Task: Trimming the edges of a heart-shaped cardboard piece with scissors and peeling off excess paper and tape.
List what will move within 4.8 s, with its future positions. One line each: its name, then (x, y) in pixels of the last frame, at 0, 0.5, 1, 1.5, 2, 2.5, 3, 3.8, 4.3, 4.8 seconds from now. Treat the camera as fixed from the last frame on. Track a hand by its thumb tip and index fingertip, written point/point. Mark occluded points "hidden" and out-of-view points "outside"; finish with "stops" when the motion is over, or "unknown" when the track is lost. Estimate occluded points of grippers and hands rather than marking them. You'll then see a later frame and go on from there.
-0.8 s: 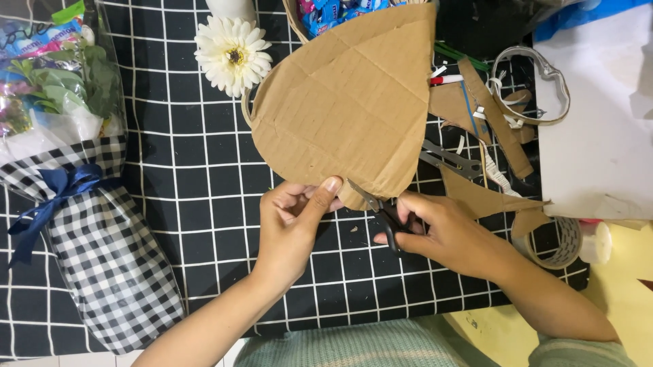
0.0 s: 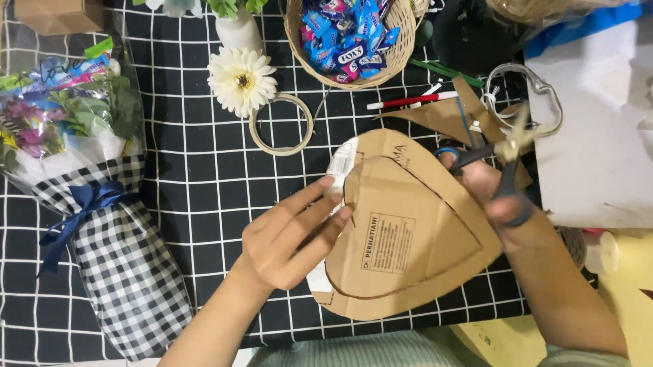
heart-shaped cardboard piece: (400, 226) (386, 204) (380, 207) (371, 205) (370, 265) (365, 208) (371, 228) (344, 218) (346, 225) (353, 234)
black-handled scissors: (505, 158) (463, 178) (456, 173) (449, 180) (424, 197) (468, 164) (470, 176) (439, 243) (441, 246) (445, 259)
left hand: (349, 213)/(339, 218) (340, 198)/(342, 181) (324, 181)/(336, 177) (327, 186)/(338, 180) (356, 221)/(363, 195) (353, 205)/(351, 210) (356, 218)/(358, 223) (337, 214)/(337, 170) (343, 224)/(349, 178) (337, 232)/(344, 176)
right hand: (491, 210)/(446, 174) (425, 201)/(433, 169) (408, 204)/(426, 190) (391, 211)/(399, 185) (396, 228)/(404, 203) (422, 188)/(442, 181) (418, 206)/(441, 200) (439, 292)/(488, 267) (440, 294)/(500, 268) (458, 311)/(469, 294)

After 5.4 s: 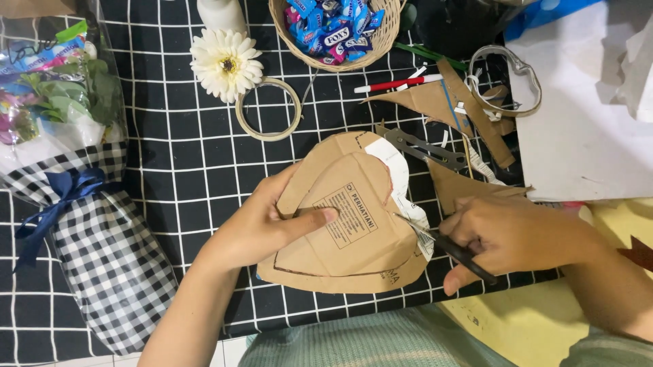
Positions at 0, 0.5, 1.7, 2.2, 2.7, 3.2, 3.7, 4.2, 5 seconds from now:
heart-shaped cardboard piece: (345, 216) (343, 220) (337, 223) (334, 226) (339, 230) (339, 231) (340, 218) (354, 198) (378, 205)
black-handled scissors: (441, 241) (441, 242) (437, 242) (434, 245) (435, 246) (433, 248) (446, 243) (512, 126) (415, 153)
left hand: (332, 216)/(342, 169) (331, 218)/(343, 170) (328, 226)/(342, 175) (327, 229)/(344, 180) (331, 233)/(347, 177) (329, 231)/(344, 178) (325, 217)/(336, 160) (335, 200)/(335, 150) (360, 189)/(351, 179)
right hand: (444, 294)/(493, 257) (444, 295)/(494, 262) (441, 292)/(491, 264) (438, 294)/(488, 268) (439, 298)/(488, 271) (435, 299)/(481, 280) (473, 299)/(481, 286) (452, 181)/(431, 155) (392, 175)/(391, 154)

